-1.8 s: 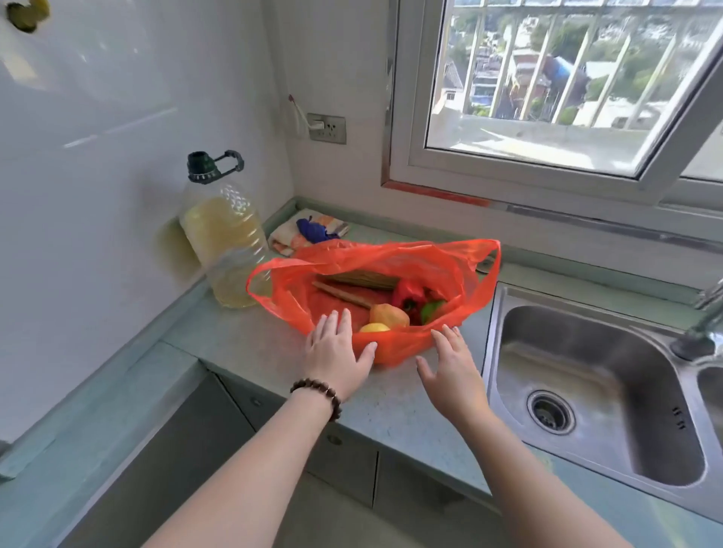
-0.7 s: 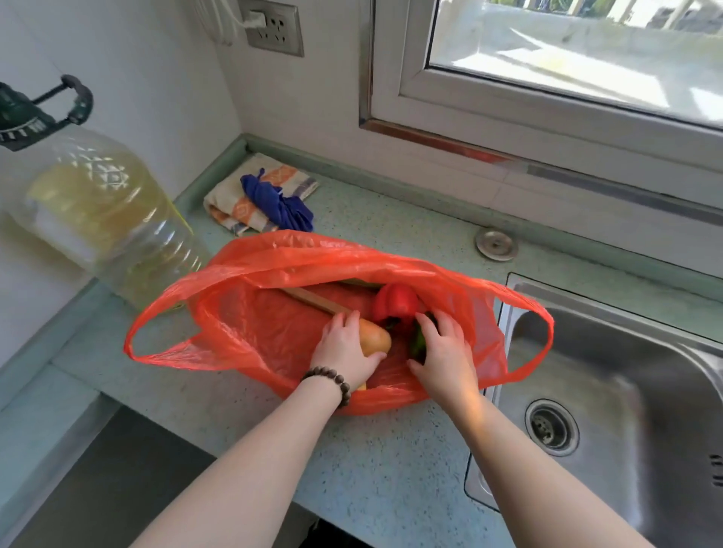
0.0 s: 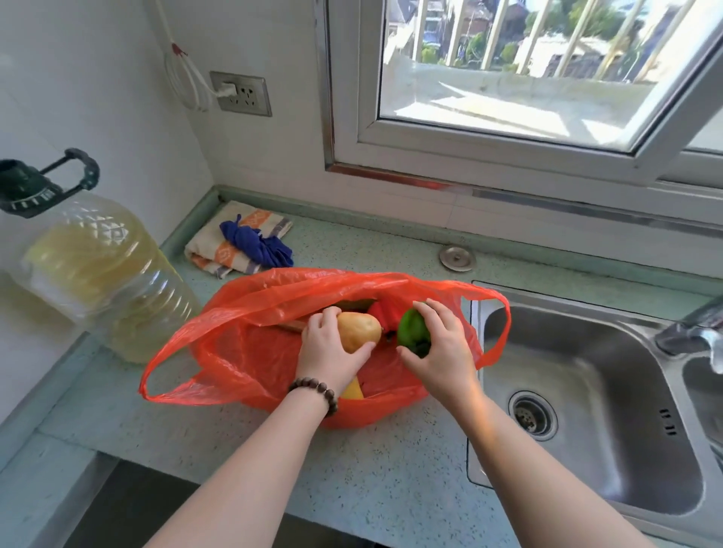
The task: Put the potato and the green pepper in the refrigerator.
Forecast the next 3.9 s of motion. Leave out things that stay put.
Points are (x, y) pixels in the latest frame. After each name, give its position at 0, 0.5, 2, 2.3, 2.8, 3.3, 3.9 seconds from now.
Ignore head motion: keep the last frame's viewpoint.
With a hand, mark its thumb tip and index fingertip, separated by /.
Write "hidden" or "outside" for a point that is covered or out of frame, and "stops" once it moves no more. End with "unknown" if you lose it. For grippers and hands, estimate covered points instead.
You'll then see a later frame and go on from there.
tan potato: (357, 330) (430, 327) hidden hidden hidden hidden hidden
green bell pepper: (413, 331) (511, 357) hidden hidden hidden hidden hidden
left hand: (373, 341)/(341, 310) (444, 349)/(417, 298) unknown
right hand: (399, 347)/(414, 302) (482, 369)/(528, 326) unknown

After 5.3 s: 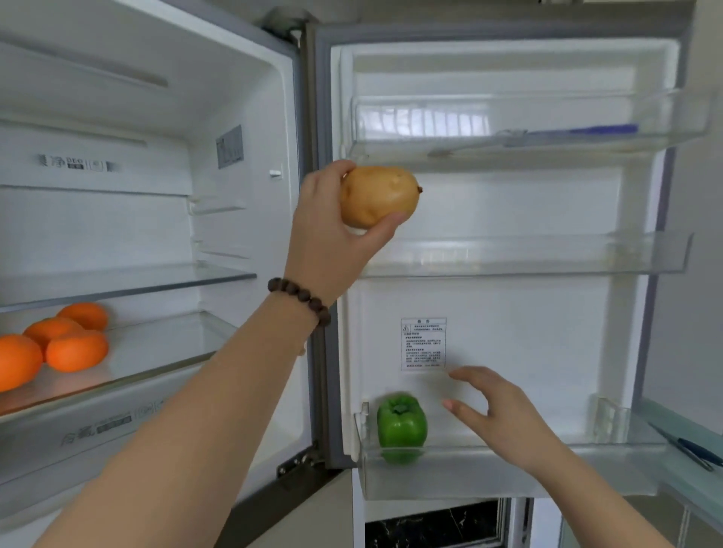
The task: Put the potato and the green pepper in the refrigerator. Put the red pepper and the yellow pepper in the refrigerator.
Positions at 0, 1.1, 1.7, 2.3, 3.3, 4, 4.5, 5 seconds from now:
tan potato: (378, 197) (428, 246) (421, 246) stops
left hand: (402, 216)/(358, 167) (431, 221)/(401, 211) (455, 295)/(435, 237) outside/(625, 484) unknown
right hand: (444, 400)/(444, 370) (457, 407)/(453, 382) (476, 422)/(479, 390) outside unknown

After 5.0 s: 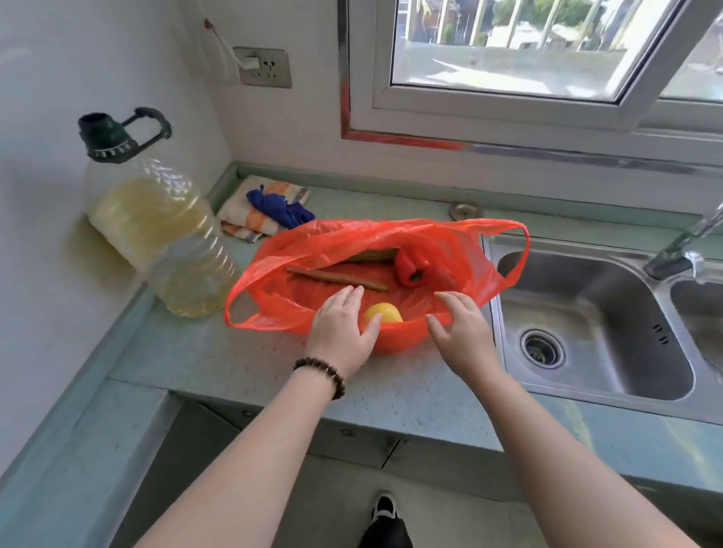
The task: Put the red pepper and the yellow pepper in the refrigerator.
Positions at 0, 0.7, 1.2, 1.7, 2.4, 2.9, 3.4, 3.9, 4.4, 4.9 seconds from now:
red bell pepper: (412, 267) (406, 266) (412, 268) (560, 359) hidden hidden hidden hidden hidden hidden
yellow apple-shaped pepper: (383, 315) (388, 319) (374, 281) (487, 322) hidden hidden hidden hidden hidden hidden
left hand: (378, 310)/(359, 282) (407, 332)/(386, 295) (395, 295)/(372, 260) (505, 349)/(493, 294) unknown
right hand: (428, 315)/(435, 293) (398, 283)/(403, 253) (398, 282)/(408, 250) (528, 363)/(571, 337) unknown

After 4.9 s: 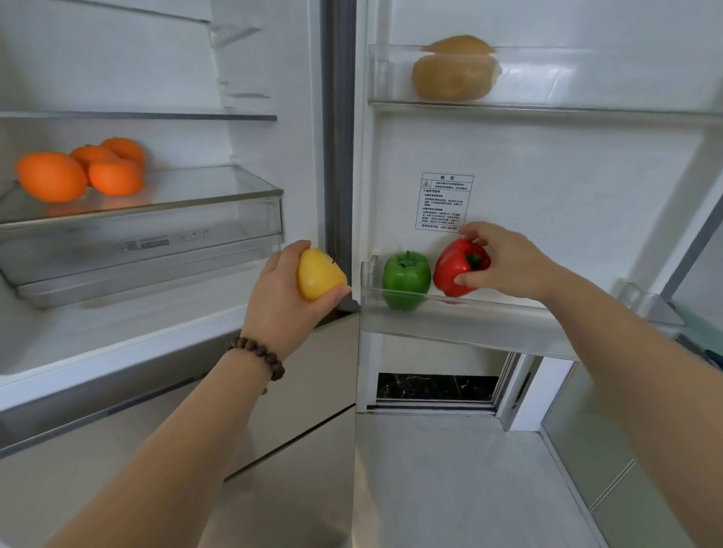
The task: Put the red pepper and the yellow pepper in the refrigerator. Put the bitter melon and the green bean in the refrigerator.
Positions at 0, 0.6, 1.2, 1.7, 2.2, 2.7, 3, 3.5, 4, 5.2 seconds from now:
red bell pepper: (461, 268) (458, 286) (444, 288) (444, 288) hidden hidden hidden hidden hidden hidden
yellow apple-shaped pepper: (320, 275) (324, 270) (301, 265) (167, 272) (48, 179) (75, 173) (76, 173) (76, 174) (76, 174) hidden
left hand: (349, 287)/(311, 239) (349, 283)/(317, 237) (327, 277)/(293, 230) (202, 285)/(148, 245) (85, 188)/(19, 167) (96, 167)/(45, 157) (99, 166)/(43, 161) (78, 180)/(11, 163) (59, 312)/outside unknown
right hand: (457, 281)/(456, 232) (456, 296)/(449, 261) (380, 254)/(383, 214) (238, 279)/(240, 249) (165, 233)/(166, 212) (171, 220)/(172, 199) (172, 224)/(172, 202) (153, 229)/(161, 193) (122, 320)/(128, 279) unknown

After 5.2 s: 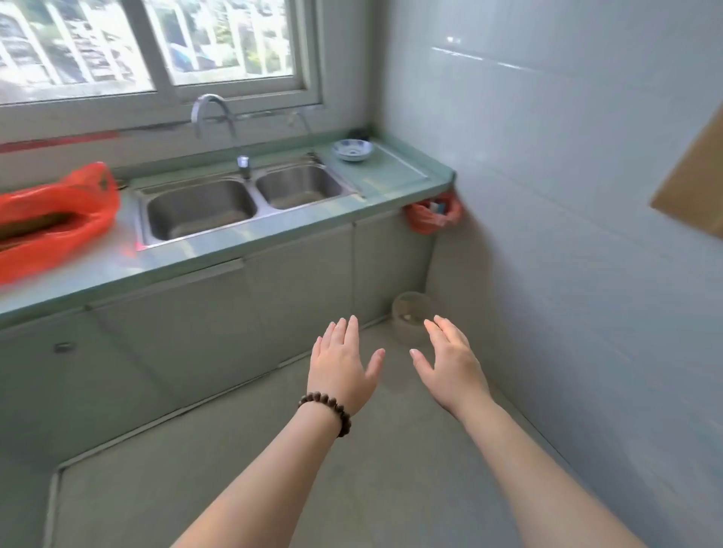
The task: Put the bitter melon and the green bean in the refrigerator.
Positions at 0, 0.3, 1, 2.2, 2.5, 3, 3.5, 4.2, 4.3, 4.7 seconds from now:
bitter melon: (32, 226) (32, 226) (32, 226) (32, 226) (32, 226) (32, 226) (32, 226) (10, 226) (12, 228) (5, 228)
long green bean: hidden outside outside outside outside (4, 229) (13, 227) (26, 230) (25, 230) (46, 224)
red plastic bag: (51, 226) (51, 226) (51, 226) (51, 226) outside outside outside outside stops
left hand: (378, 344)/(350, 310) (232, 320)/(198, 299) (73, 256)/(30, 253) outside outside outside outside (17, 229)/(19, 215) (18, 231)/(19, 219) (7, 232)/(15, 213)
right hand: (414, 345)/(429, 315) (272, 316)/(284, 287) (131, 242)/(134, 223) (5, 240)/(5, 237) (20, 243)/(20, 243) (40, 224)/(40, 222) (50, 222)/(47, 219) (57, 227)/(54, 223) (56, 223)/(55, 222) (69, 215)/(72, 218)

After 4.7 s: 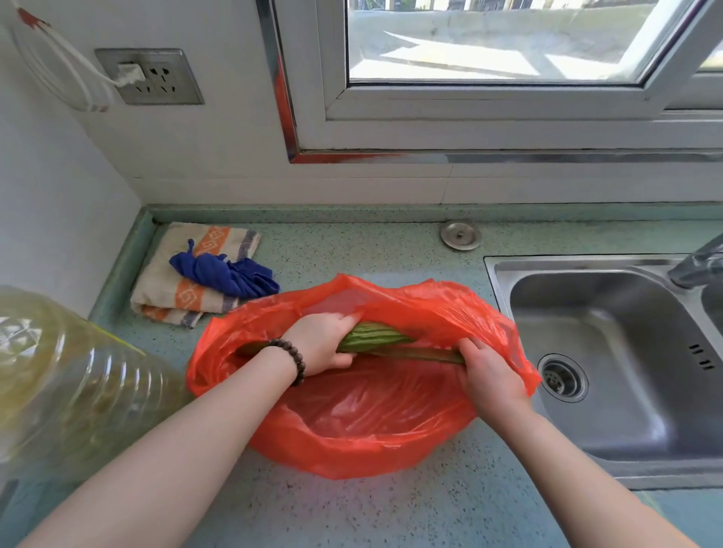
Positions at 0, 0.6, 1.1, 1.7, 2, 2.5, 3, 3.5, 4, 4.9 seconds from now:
bitter melon: (352, 338) (354, 358) (349, 300) outside hidden hidden hidden hidden hidden hidden
long green bean: (412, 354) (426, 357) (442, 362) outside hidden hidden hidden hidden hidden hidden
left hand: (356, 351)/(363, 304) (355, 373)/(367, 321) (381, 322)/(363, 282) outside unknown
right hand: (458, 358)/(450, 352) (470, 366)/(467, 359) (464, 361)/(465, 349) outside unknown

